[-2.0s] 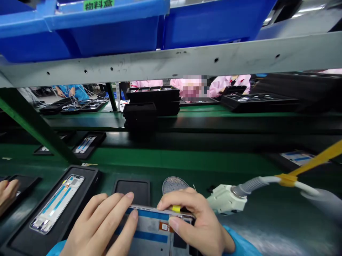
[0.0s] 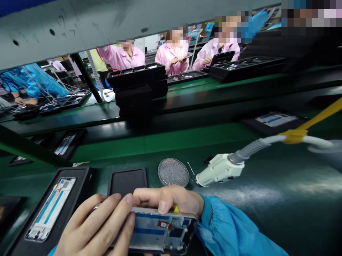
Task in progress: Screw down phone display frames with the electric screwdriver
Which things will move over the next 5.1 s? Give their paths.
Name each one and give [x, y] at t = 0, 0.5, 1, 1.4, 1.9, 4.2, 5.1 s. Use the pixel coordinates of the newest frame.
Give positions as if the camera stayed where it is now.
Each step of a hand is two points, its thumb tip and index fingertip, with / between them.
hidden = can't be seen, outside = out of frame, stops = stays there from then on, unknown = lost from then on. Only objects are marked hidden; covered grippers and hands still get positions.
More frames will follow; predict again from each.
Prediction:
phone display frame with blue strips: [143, 229] [142, 226] [141, 224] [140, 223] [140, 221] [134, 218] [148, 218]
left hand: [122, 229]/[133, 220] [120, 226]/[134, 215] [119, 228]/[133, 210] [118, 226]/[133, 209] [118, 224]/[133, 208] [118, 222]/[128, 207] [143, 219]/[150, 206]
right hand: [159, 211]/[133, 211] [156, 205]/[134, 206] [153, 199]/[130, 201] [153, 197]/[129, 201] [149, 191]/[132, 199] [156, 198]/[146, 188] [162, 207]/[158, 199]

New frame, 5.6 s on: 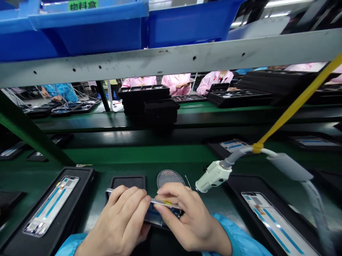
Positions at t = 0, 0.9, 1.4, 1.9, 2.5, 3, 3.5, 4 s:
phone display frame with blue strips: hidden [170, 196] [170, 197] [179, 199] [175, 200] [173, 200] [167, 206] [121, 234]
right hand: [160, 203]/[158, 194] [145, 197]/[142, 180] [143, 197]/[141, 182] [155, 202]/[151, 188] [156, 202]/[153, 193] [155, 201]/[152, 192] [154, 200]/[150, 191] [144, 180]/[145, 172]

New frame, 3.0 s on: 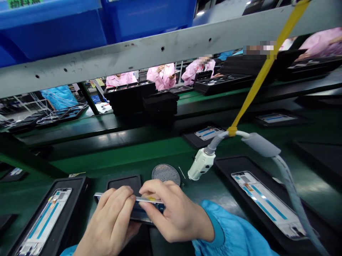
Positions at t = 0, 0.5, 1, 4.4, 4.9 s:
phone display frame with blue strips: [131, 208] [131, 210] [123, 226] [49, 218] [49, 218]
white electric screwdriver: [201, 164] [201, 164] [201, 164] [203, 175] hidden
left hand: [134, 213]/[134, 198] [136, 213]/[138, 201] [128, 210]/[113, 195] [195, 241]/[195, 246] outside/[286, 241]
right hand: [143, 202]/[139, 194] [143, 201]/[138, 193] [135, 181]/[137, 172] [182, 176]/[187, 160] unknown

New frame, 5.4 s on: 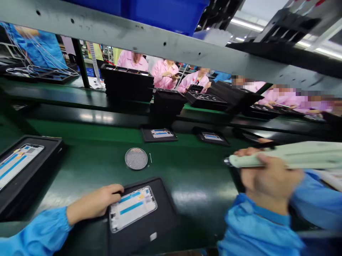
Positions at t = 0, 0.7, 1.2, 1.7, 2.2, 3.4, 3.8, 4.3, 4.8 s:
white electric screwdriver: [286, 156] [157, 150] stops
phone display frame with blue strips: [133, 208] [105, 203] [104, 207] [106, 208] [109, 206] stops
black foam tray: [142, 215] [109, 207] [108, 208] [110, 215] stops
thin white strip: [150, 158] [150, 158] [150, 158] [152, 168] [155, 185] [116, 188] [115, 188] [115, 189] [118, 190]
left hand: [111, 198]/[119, 205] [92, 192]/[97, 200] [88, 198]/[96, 203] [89, 195]/[96, 202] [95, 191]/[101, 197] [105, 202]/[109, 198] [104, 201]/[109, 197] [106, 203]/[113, 194] [107, 205]/[113, 195]
right hand: [241, 151]/[248, 149] [159, 162]/[161, 165] unknown

